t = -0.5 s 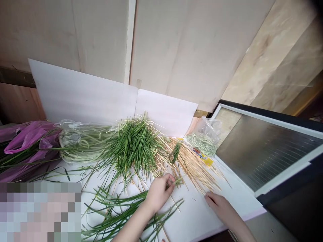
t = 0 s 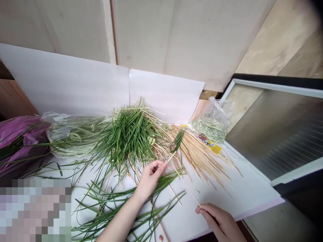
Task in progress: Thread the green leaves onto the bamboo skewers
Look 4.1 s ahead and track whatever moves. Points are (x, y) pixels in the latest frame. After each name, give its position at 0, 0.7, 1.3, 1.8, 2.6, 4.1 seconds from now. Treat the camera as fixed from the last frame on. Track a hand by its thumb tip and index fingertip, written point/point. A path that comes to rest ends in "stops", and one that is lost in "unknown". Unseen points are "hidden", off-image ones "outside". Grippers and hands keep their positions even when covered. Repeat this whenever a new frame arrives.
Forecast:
bamboo skewer: (208, 189) (204, 193) (195, 191) (198, 192) (199, 195) (208, 212)
green chive leaf: (147, 183) (150, 179) (155, 178) (160, 181) (160, 182) (165, 194)
left hand: (167, 163)/(168, 169) (166, 161)/(166, 162) (171, 168)/(167, 170) (174, 170)/(169, 173) (173, 171)/(167, 175) (187, 193)/(178, 198)

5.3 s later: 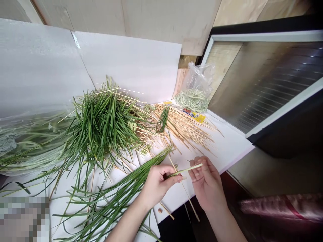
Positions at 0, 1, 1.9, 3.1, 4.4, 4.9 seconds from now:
bamboo skewer: (185, 190) (173, 198) (170, 186) (186, 171) (185, 170) (180, 170)
green chive leaf: (163, 178) (161, 180) (150, 174) (150, 175) (152, 177) (151, 178)
left hand: (186, 177)/(181, 183) (186, 181)/(174, 188) (170, 163)/(166, 169) (158, 151)/(162, 156) (159, 152)/(161, 156) (159, 152)/(158, 159)
right hand: (202, 159)/(201, 167) (191, 153)/(186, 159) (190, 140)/(191, 129) (185, 170)/(194, 183) (185, 168)/(185, 180) (183, 168)/(182, 179)

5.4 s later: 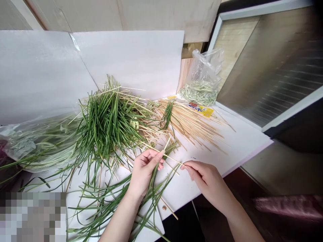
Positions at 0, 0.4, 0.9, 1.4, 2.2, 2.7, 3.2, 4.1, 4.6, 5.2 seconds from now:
bamboo skewer: (181, 163) (182, 163) (185, 163) (185, 162) (186, 164) (186, 163) (184, 163) (185, 159) (192, 151) (197, 144)
green chive leaf: (153, 179) (162, 186) (170, 186) (165, 177) (166, 179) (165, 179) (164, 180) (163, 189) (175, 176) (179, 175)
green chive leaf: hidden hidden (145, 184) (139, 182) (138, 184) (140, 183) (139, 183) (158, 180) (168, 176) (170, 175)
left hand: (164, 153)/(163, 159) (173, 160)/(179, 168) (174, 174)/(175, 175) (151, 149)/(150, 149) (150, 149)/(148, 150) (152, 149)/(148, 152) (152, 149)/(147, 152) (178, 145)/(171, 146) (179, 147)/(176, 145) (170, 153)/(161, 148)
right hand: (187, 166)/(183, 174) (189, 165)/(184, 173) (194, 166)/(192, 175) (194, 165)/(193, 174) (195, 165)/(196, 176) (196, 166)/(195, 176) (192, 165)/(191, 174) (193, 163)/(187, 171) (199, 157)/(193, 163) (206, 153)/(200, 158)

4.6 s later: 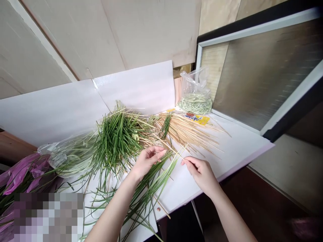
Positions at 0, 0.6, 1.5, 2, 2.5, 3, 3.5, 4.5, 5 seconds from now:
bamboo skewer: (181, 157) (187, 151) (180, 155) (182, 156) (182, 156) (182, 157) (183, 156) stops
green chive leaf: hidden (145, 173) (136, 164) (140, 165) (139, 167) (148, 167) (161, 173) stops
left hand: (167, 153)/(167, 152) (165, 159)/(159, 155) (151, 137)/(151, 139) (155, 139)/(153, 140) (155, 141)/(152, 141) (163, 145)/(159, 146) (172, 151)/(173, 155) (158, 141)/(157, 142) (160, 140)/(159, 139)
right hand: (186, 161)/(182, 168) (193, 158)/(190, 163) (190, 161)/(188, 169) (190, 161)/(187, 168) (190, 161)/(188, 169) (189, 162)/(187, 170) (191, 161)/(189, 168) (195, 161)/(195, 169) (194, 161)/(194, 169)

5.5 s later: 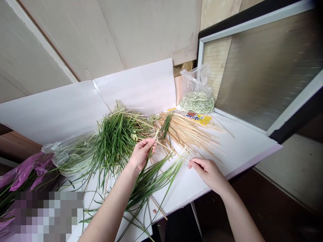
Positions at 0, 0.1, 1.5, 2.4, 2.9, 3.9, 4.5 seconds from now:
green chive leaf: (144, 167) (144, 167) (147, 169) (155, 178) stops
green chive leaf: hidden hidden hidden (143, 180) (143, 170) stops
left hand: (157, 140)/(156, 141) (157, 141)/(157, 141) (163, 145)/(162, 149) (166, 163)/(164, 162) (159, 148)/(155, 148) (160, 144)/(159, 145) (158, 144)/(158, 145)

